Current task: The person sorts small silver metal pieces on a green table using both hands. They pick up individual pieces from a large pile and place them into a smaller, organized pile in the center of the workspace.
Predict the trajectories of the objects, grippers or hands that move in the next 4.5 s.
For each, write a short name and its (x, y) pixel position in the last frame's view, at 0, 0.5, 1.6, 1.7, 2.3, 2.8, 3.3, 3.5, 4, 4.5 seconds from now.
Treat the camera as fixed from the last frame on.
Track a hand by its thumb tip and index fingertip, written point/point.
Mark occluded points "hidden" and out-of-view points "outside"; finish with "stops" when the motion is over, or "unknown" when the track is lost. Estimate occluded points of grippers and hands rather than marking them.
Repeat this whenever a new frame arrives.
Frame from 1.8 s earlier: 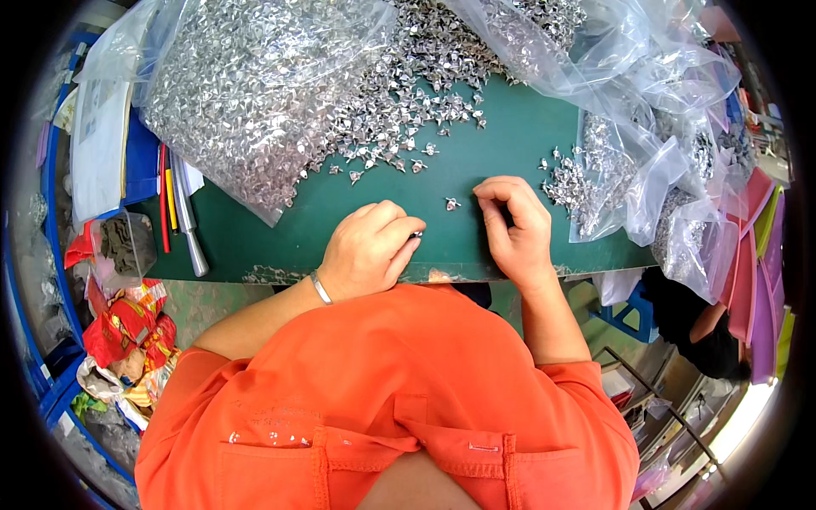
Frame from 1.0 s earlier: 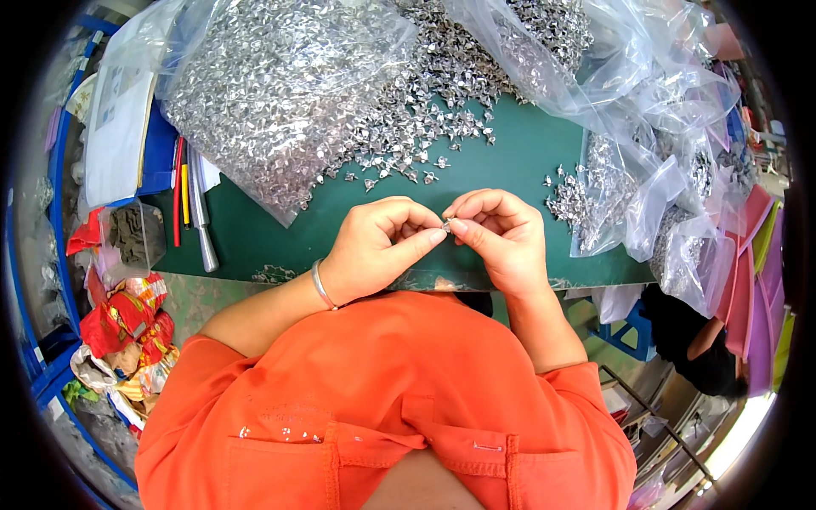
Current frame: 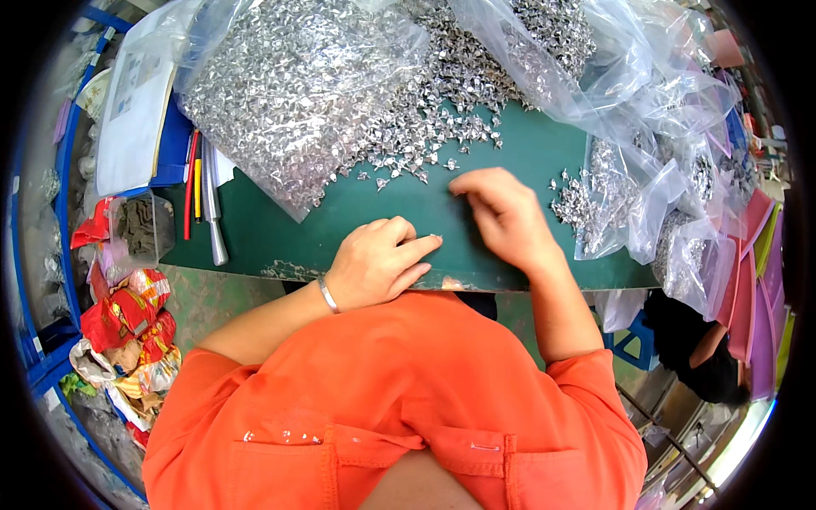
small silver metal piece: (450, 164) (450, 164) (450, 164) (450, 164) (450, 164) (450, 164) (495, 190) (573, 194) hidden hidden
small silver metal piece: hidden hidden hidden hidden hidden hidden hidden hidden (459, 180) (432, 229)
left hand: (424, 267)/(437, 240) (427, 289)/(436, 239) (425, 283)/(433, 238) (424, 281)/(435, 237) (424, 281)/(434, 237) (424, 282)/(434, 236) (424, 281)/(433, 235) (425, 281)/(433, 238) (425, 280)/(432, 234) (425, 276)/(431, 218)
right hand: (474, 198)/(460, 188) (454, 200)/(455, 193) (470, 207)/(472, 197) (456, 228)/(455, 218) (502, 186)/(495, 177) (507, 191)/(501, 178) (508, 195)/(513, 180) (567, 202)/(565, 184) (493, 190)/(471, 172) (463, 198)/(457, 188)

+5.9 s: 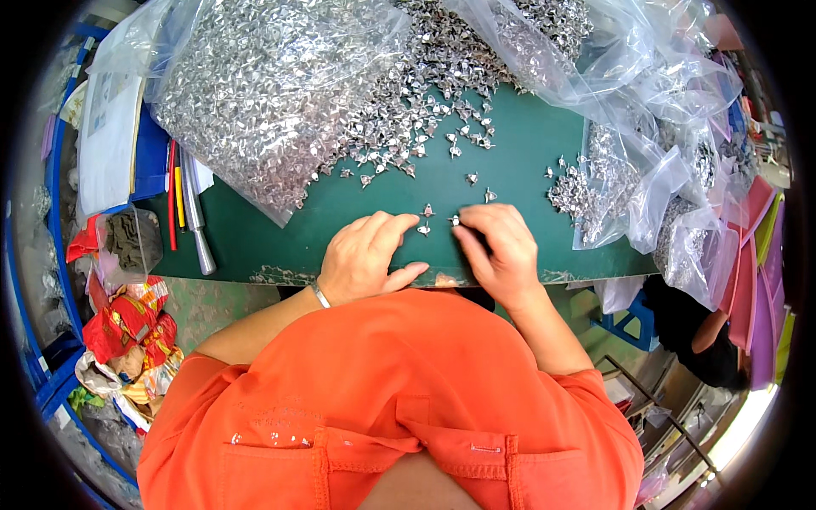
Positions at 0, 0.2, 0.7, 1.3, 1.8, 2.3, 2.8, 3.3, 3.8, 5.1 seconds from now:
small silver metal piece: (454, 221) (445, 227) (423, 245) (423, 245) (423, 245) (423, 245) (423, 245) (423, 245) hidden hidden
small silver metal piece: (490, 195) (490, 195) (482, 197) (461, 214) (442, 231) (432, 232) (432, 232) (432, 232) (432, 232) hidden
small silver metal piece: (472, 178) (472, 178) (472, 178) (472, 178) (472, 178) (471, 183) (462, 196) (451, 218) (440, 240) (440, 240)
left hand: (418, 266)/(416, 220) (419, 265)/(417, 220) (416, 264)/(418, 219) (411, 249)/(413, 236) stops
right hand: (460, 229)/(462, 222) (450, 232)/(448, 226) (486, 206)/(488, 203) (463, 225)/(467, 221) (453, 235)/(453, 230) (477, 196)/(477, 192) (476, 208)/(471, 202) (453, 218)/(455, 211) (487, 154)/(480, 138) (464, 168)/(460, 163)

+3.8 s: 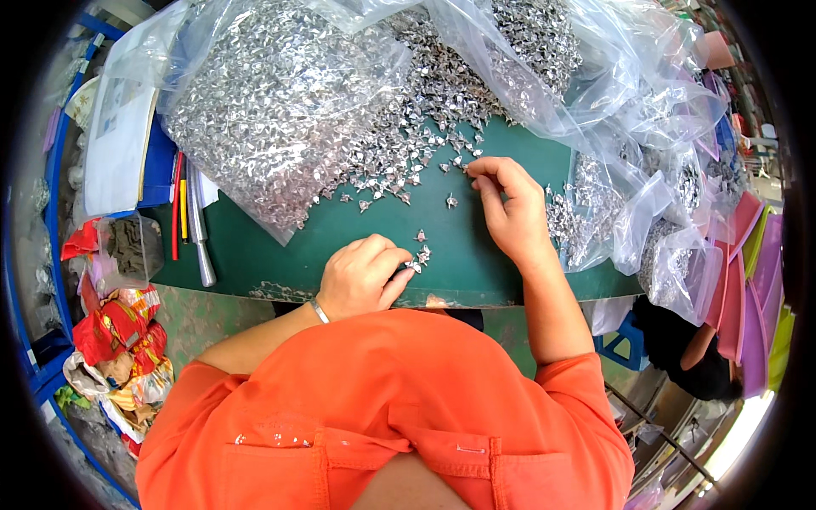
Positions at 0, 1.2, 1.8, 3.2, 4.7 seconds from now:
small silver metal piece: hidden hidden hidden (443, 198) (448, 215)
right hand: (478, 183)/(472, 168) (456, 196)/(453, 191) (457, 216)/(455, 211) (485, 214)/(485, 205) (453, 217)/(453, 203)

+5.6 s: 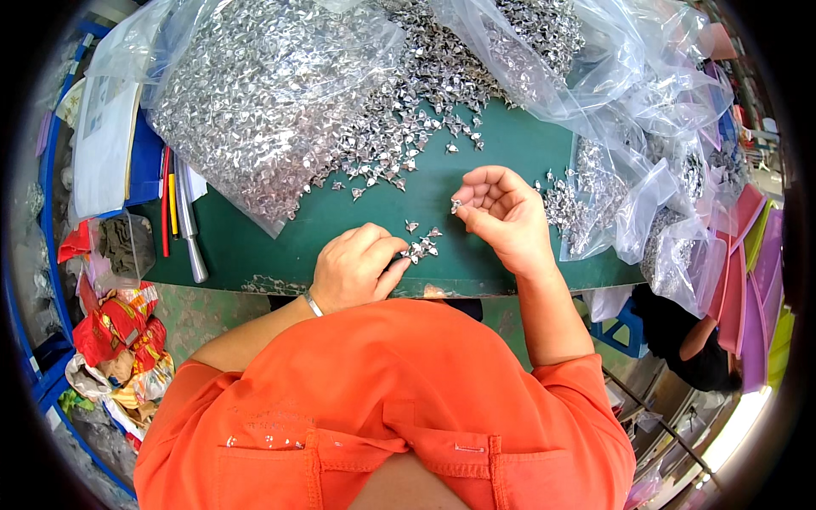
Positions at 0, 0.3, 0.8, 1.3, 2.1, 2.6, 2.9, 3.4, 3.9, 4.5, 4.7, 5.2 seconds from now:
small silver metal piece: (455, 205) (549, 215) hidden hidden hidden hidden hidden hidden hidden hidden hidden hidden
small silver metal piece: (451, 148) (451, 148) (449, 146) (448, 162) (446, 187) (458, 185) (455, 183) (422, 222) stops
small silver metal piece: hidden hidden hidden hidden hidden hidden hidden (462, 165) (456, 181) (449, 200) stops
left hand: (402, 260)/(403, 249) (402, 262)/(403, 245) (402, 262)/(405, 232) stops
right hand: (458, 210)/(460, 178) (549, 214)/(548, 200) (461, 183)/(445, 166) (454, 176)/(456, 167) (451, 191)/(454, 175) (471, 180)/(471, 174) (471, 188)/(471, 178) (487, 161)/(471, 143) (458, 199)/(454, 188) (454, 210)/(452, 204) (492, 188)/(488, 179) (458, 203)/(455, 194)

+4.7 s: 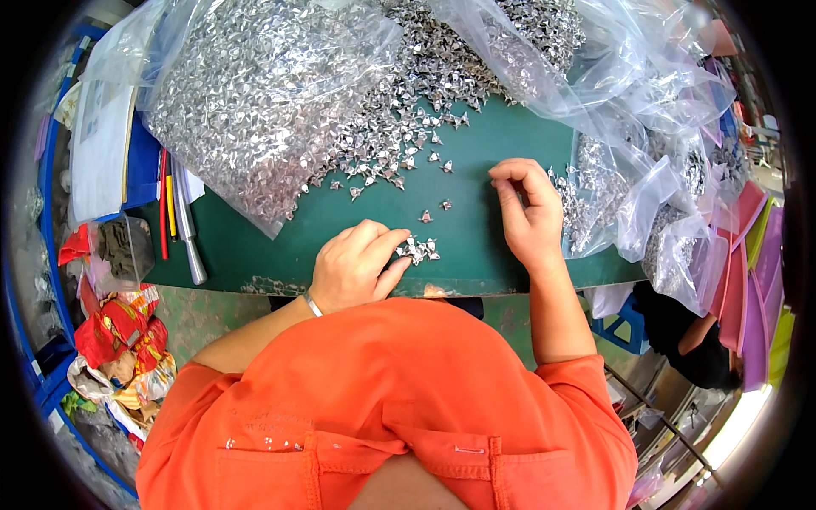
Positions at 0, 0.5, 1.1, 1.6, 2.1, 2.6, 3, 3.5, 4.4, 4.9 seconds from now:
small silver metal piece: (446, 204) (448, 202) (441, 250) (441, 250) hidden hidden hidden hidden hidden hidden
small silver metal piece: (447, 167) (447, 167) (441, 193) (445, 204) (434, 266) hidden hidden hidden hidden hidden
small silver metal piece: (433, 157) (433, 157) (433, 157) (433, 157) (433, 157) (427, 174) (449, 197) (449, 197) hidden hidden
right hand: (493, 185)/(488, 177) (458, 201)/(455, 192) (459, 196)/(455, 190) (453, 208)/(455, 201) (446, 202)/(440, 195) (438, 178)/(434, 170) (481, 178)/(475, 171) (480, 190)/(471, 176) (484, 171)/(479, 162) (475, 193)/(471, 186)

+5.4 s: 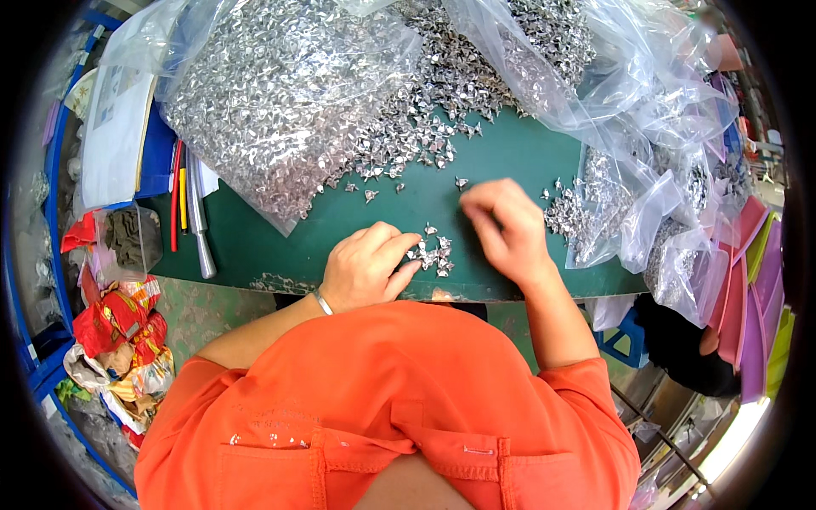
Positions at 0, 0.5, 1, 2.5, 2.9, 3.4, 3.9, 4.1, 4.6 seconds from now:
small silver metal piece: hidden hidden hidden hidden hidden (464, 189) (473, 211) (470, 210) (465, 217)
right hand: (467, 208)/(468, 201) (500, 182)/(499, 176) (417, 208)/(406, 197) (463, 182)/(442, 168) (472, 189)/(464, 173) (470, 192)/(470, 178) (490, 183)/(489, 177) (480, 210)/(480, 203) (509, 201)/(504, 195)

